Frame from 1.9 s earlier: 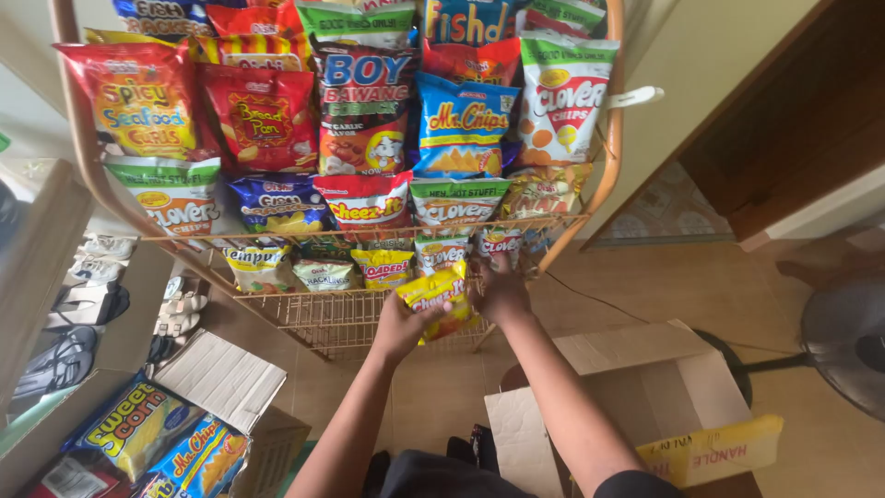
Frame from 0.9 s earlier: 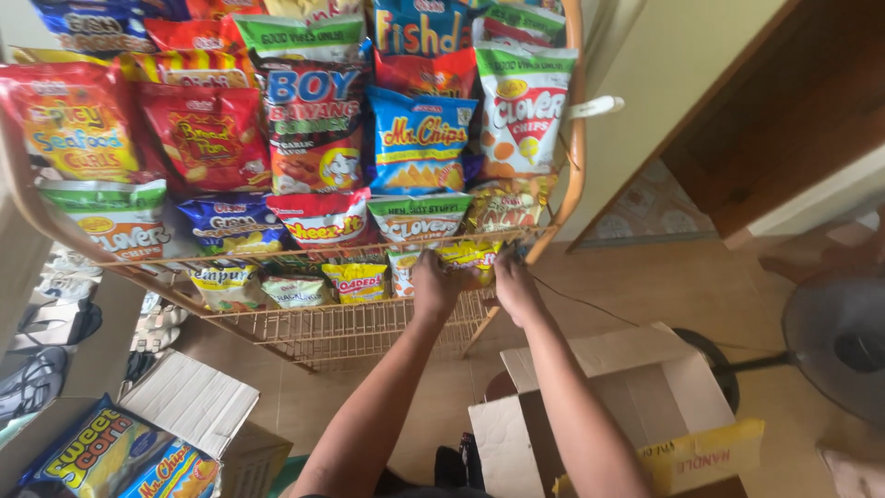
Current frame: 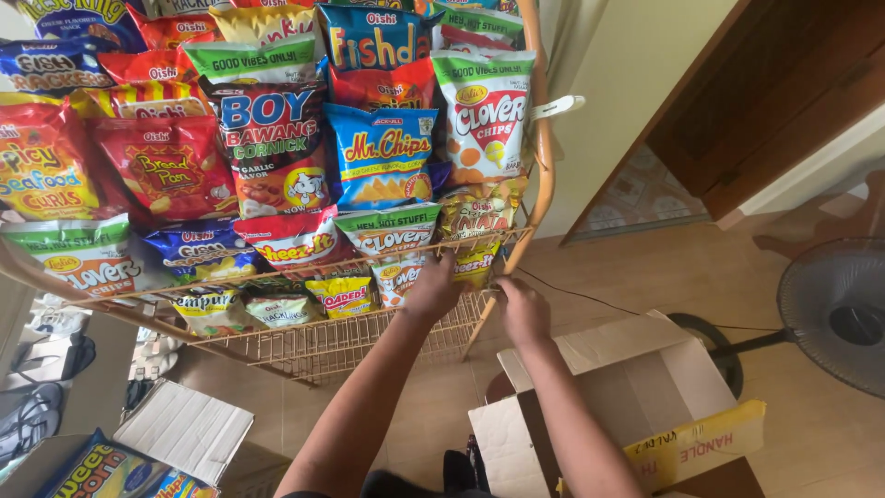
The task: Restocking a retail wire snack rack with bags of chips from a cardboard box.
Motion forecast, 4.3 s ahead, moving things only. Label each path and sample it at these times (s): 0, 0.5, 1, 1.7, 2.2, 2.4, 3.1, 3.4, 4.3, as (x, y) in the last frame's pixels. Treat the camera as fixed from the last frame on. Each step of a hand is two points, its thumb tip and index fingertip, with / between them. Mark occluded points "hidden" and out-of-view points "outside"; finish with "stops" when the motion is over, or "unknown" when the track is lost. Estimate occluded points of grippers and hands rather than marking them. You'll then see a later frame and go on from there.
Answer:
yellow Cheez-It snack bag: (474, 263) (477, 265) (477, 267) (492, 272) (493, 274) (495, 277) (495, 267) (492, 269) (472, 277)
small white clothespin: hidden (501, 285) (494, 301) hidden hidden hidden hidden (510, 287) (557, 218)
left hand: (470, 286)/(454, 254) (471, 285)/(470, 252) (466, 288)/(469, 261) (471, 274)/(491, 252) (471, 279)/(487, 258) (476, 284)/(490, 262) (483, 279)/(496, 253) (480, 286)/(491, 255) (546, 302)/(544, 241)
right hand: (495, 289)/(496, 280) (508, 288)/(508, 278) (490, 307)/(490, 299) (468, 308)/(479, 289) (469, 291)/(482, 287) (472, 292)/(483, 293) (507, 305)/(507, 298) (510, 300)/(518, 285) (572, 210)/(566, 204)

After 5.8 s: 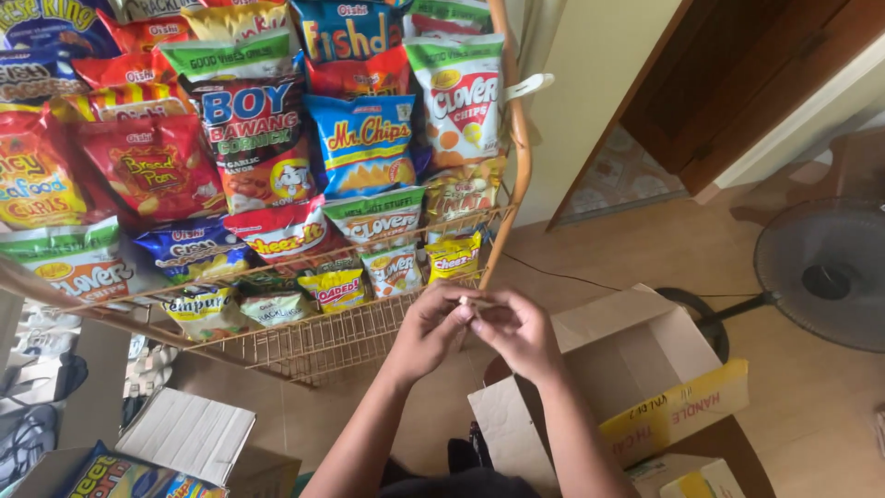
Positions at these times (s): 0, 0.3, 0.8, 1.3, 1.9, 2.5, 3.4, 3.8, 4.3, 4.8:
small white clothespin: (472, 303) (417, 329) (402, 333) (560, 228) hidden hidden hidden hidden hidden hidden
left hand: (470, 310)/(478, 295) (421, 334)/(429, 320) (406, 344)/(407, 318) (509, 291)/(498, 250) (553, 274)/(530, 222) (534, 335)/(524, 309) outside outside outside outside
right hand: (477, 322)/(475, 297) (422, 345)/(425, 331) (416, 343)/(413, 336) (569, 238)/(554, 255) (532, 208)/(536, 218) (548, 286)/(539, 303) outside outside (431, 497)/outside outside

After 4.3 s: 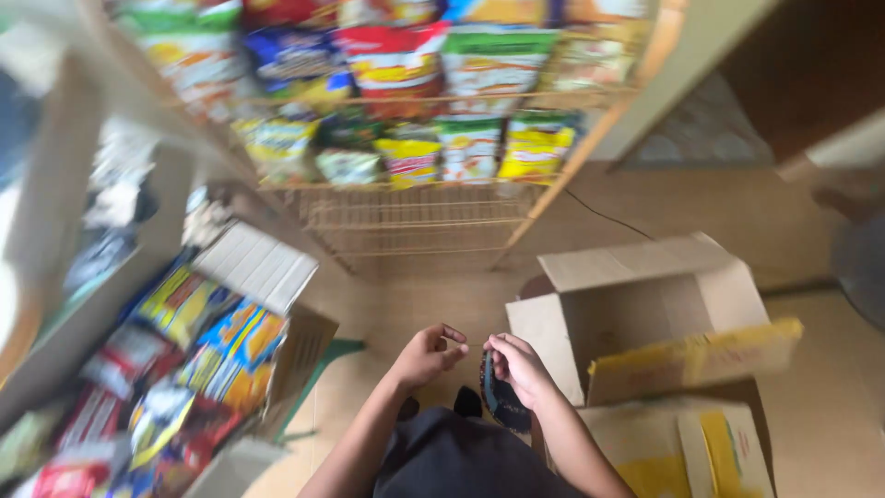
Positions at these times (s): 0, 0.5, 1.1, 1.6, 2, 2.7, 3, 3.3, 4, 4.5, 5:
open cardboard box of snack bags: (173, 380) (173, 380) (173, 380) (173, 380) (173, 380) (173, 380) (173, 380) (172, 395) (233, 366) (235, 382) (236, 400)
Alibaba corn chips bag: (160, 422) (160, 422) (160, 422) (113, 414) (98, 441) (87, 434) (58, 421) (42, 427) stops
left hand: (467, 349)/(462, 342) (301, 409)/(306, 404) (89, 468)/(61, 454) (65, 480)/(66, 476) outside outside outside outside outside outside outside
right hand: (494, 340)/(490, 350) (349, 370)/(350, 383) (197, 414)/(205, 412) (141, 443)/(129, 400) (129, 454)/(115, 403) (97, 441)/(114, 410) (113, 422)/(121, 378) (115, 398)/(114, 359) (237, 274)/(242, 251) (253, 280)/(265, 271) (270, 295)/(278, 287)

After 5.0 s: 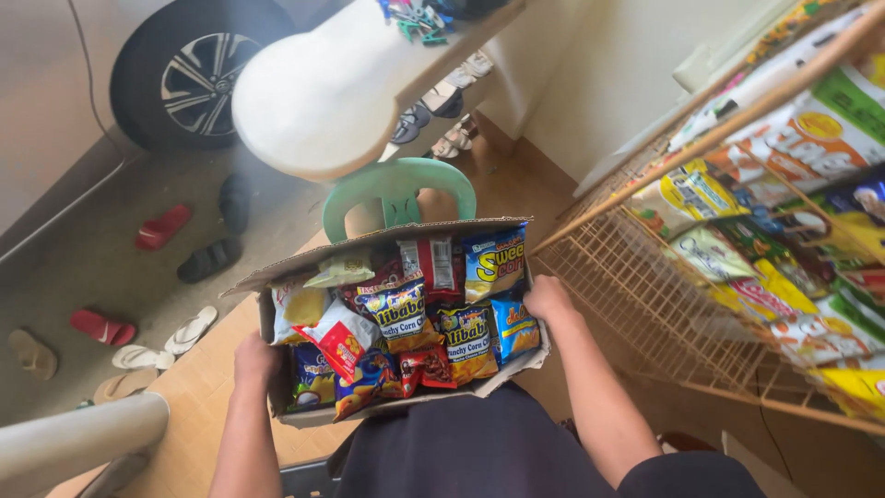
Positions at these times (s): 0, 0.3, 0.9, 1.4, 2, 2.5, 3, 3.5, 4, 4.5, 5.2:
open cardboard box of snack bags: (398, 321) (414, 343) (447, 393) (499, 443) (572, 467) (574, 474) (542, 477) (508, 478) (450, 450) (407, 434) (369, 462)
left hand: (276, 342)/(273, 336) (292, 343)/(290, 337) (322, 386)/(325, 377) (388, 443)/(383, 432) (455, 467)/(452, 455) (459, 481)/(457, 467) outside outside outside/(314, 496) outside outside
right hand: (530, 294)/(534, 289) (552, 335)/(556, 333) (586, 416)/(595, 413) (649, 475)/(658, 469) outside outside outside/(718, 487) (671, 476)/(668, 465) (587, 448)/(588, 439) (532, 398)/(530, 387) (484, 399)/(475, 389)

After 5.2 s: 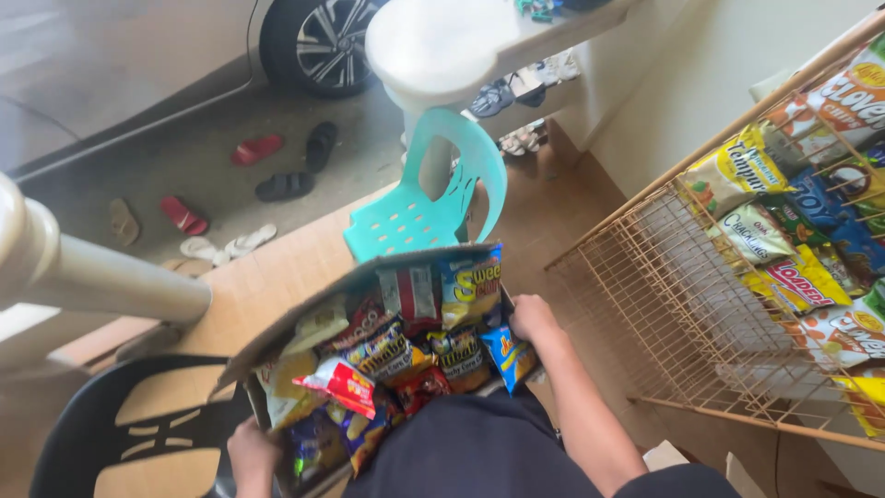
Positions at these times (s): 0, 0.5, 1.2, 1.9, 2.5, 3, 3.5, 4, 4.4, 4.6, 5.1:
open cardboard box of snack bags: (387, 367) (414, 358) (381, 383) (433, 367) (479, 320) (478, 270) (479, 290) (479, 269) (487, 256) stops
left hand: (275, 430)/(270, 419) (303, 404)/(297, 397) (269, 443)/(262, 432) (316, 401)/(316, 392) (384, 322)/(383, 320) (413, 304)/(408, 309) (414, 308)/(406, 315) (420, 291)/(409, 293) (430, 299)/(426, 302) (428, 309)/(425, 311) (437, 318)/(438, 317)
right hand: (514, 320)/(506, 313) (551, 323)/(544, 313) (518, 321)/(508, 312) (547, 334)/(551, 331) (579, 298)/(583, 300) (547, 233)/(549, 233) (511, 183)/(512, 181) (534, 221)/(542, 212) (533, 262)/(553, 252) (526, 263)/(540, 243) (530, 260)/(542, 240)

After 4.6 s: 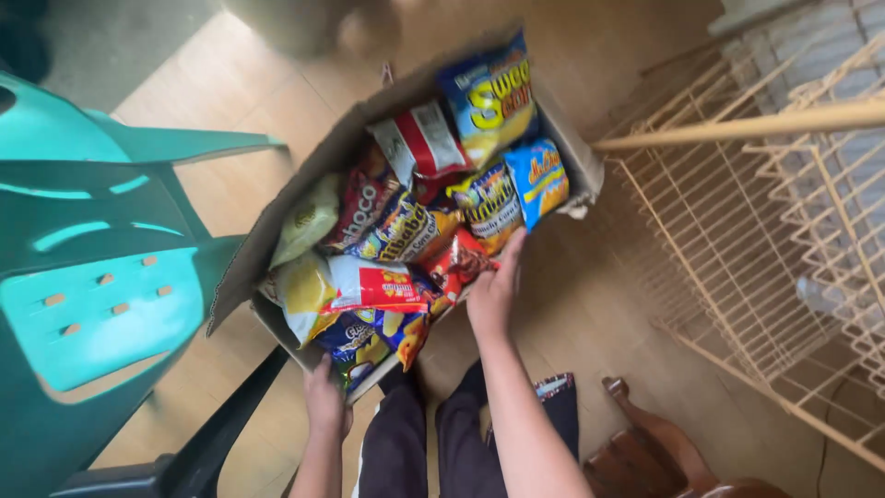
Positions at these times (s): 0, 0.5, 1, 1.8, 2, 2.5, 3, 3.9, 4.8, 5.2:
open cardboard box of snack bags: (412, 228) (422, 212) (416, 147) outside stops
Alibaba corn chips bag: (405, 232) (405, 232) (405, 232) (405, 232) (405, 232) (533, 213) outside outside outside outside
left hand: (325, 364)/(326, 352) (354, 338)/(357, 328) (359, 265)/(361, 256) (422, 221)/(384, 211) (450, 232)/(415, 206) (540, 323)/(519, 292) (863, 348)/outside outside outside outside
right hand: (494, 273)/(523, 230) (505, 239)/(529, 203) (521, 187)/(549, 160) (542, 162)/(561, 137) (448, 171)/(487, 107) (555, 317)/(598, 279) outside outside outside outside

